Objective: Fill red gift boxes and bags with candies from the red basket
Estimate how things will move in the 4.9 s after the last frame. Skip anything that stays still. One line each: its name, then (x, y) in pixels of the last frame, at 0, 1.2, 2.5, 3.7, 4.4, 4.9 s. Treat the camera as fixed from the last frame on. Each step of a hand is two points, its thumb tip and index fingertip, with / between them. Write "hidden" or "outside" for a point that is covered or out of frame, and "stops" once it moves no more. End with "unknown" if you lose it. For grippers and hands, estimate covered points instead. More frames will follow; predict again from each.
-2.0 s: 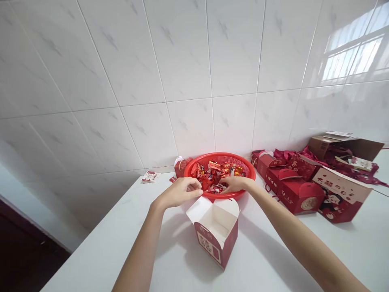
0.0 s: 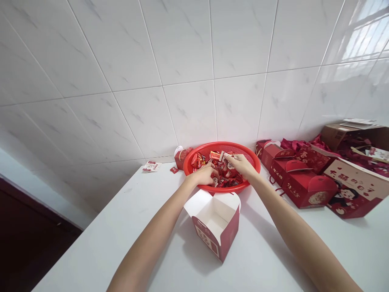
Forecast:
red snack packet with yellow lettering: hidden hidden (229, 170) (229, 167) (228, 164) (230, 161)
left hand: (213, 184)/(219, 183) (213, 157)/(211, 162) (213, 156)/(209, 158) (213, 167)/(213, 167) (212, 152)/(211, 154) (212, 169)/(216, 170)
right hand: (221, 153)/(223, 163) (219, 154)/(215, 159) (229, 155)/(230, 152) (227, 153)/(230, 155) (225, 155)/(226, 156) (233, 149)/(235, 153)

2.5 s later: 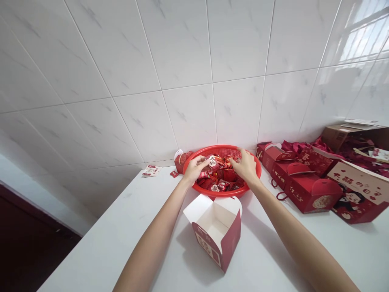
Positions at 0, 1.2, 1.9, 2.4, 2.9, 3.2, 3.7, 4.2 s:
red snack packet with yellow lettering: (230, 174) (229, 170) (229, 167) (231, 164) (229, 167) stops
left hand: (213, 159)/(209, 162) (213, 170)/(214, 171) (212, 155)/(211, 157) (212, 172)/(216, 173) (212, 184)/(213, 183) (207, 181)/(212, 183) (208, 191)/(210, 184) (207, 191)/(209, 181)

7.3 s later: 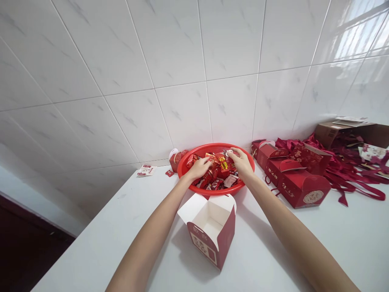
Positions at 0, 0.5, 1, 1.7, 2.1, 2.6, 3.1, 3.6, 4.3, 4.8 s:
small red gift box with white interior: (211, 231) (211, 231) (211, 231) (214, 233) (215, 233) (214, 236) (214, 235) (215, 246) (210, 243) (215, 242)
red snack packet with yellow lettering: (224, 164) (221, 166) (219, 165) (209, 199) (213, 209) (203, 221) (203, 251) (203, 251) hidden hidden
handful of red wrapped candies: (210, 161) (205, 162) (205, 160) (212, 238) (212, 238) (212, 238) hidden hidden hidden hidden
left hand: (214, 163)/(212, 167) (217, 165)/(216, 160) (217, 164)/(215, 157) (196, 204)/(192, 211) (196, 235)/(193, 217) (196, 236)/(190, 226) (194, 234)/(191, 214) (203, 266)/(202, 231) (204, 248)/(187, 232) (214, 246)/(200, 231)
right hand: (226, 151)/(227, 149) (220, 154)/(222, 154) (218, 155)/(222, 155) (207, 196)/(213, 192) (204, 205)/(204, 195) (203, 211)/(195, 215) (220, 213)/(217, 207) (232, 251)/(232, 216) (227, 232)/(225, 226) (214, 261)/(221, 237)

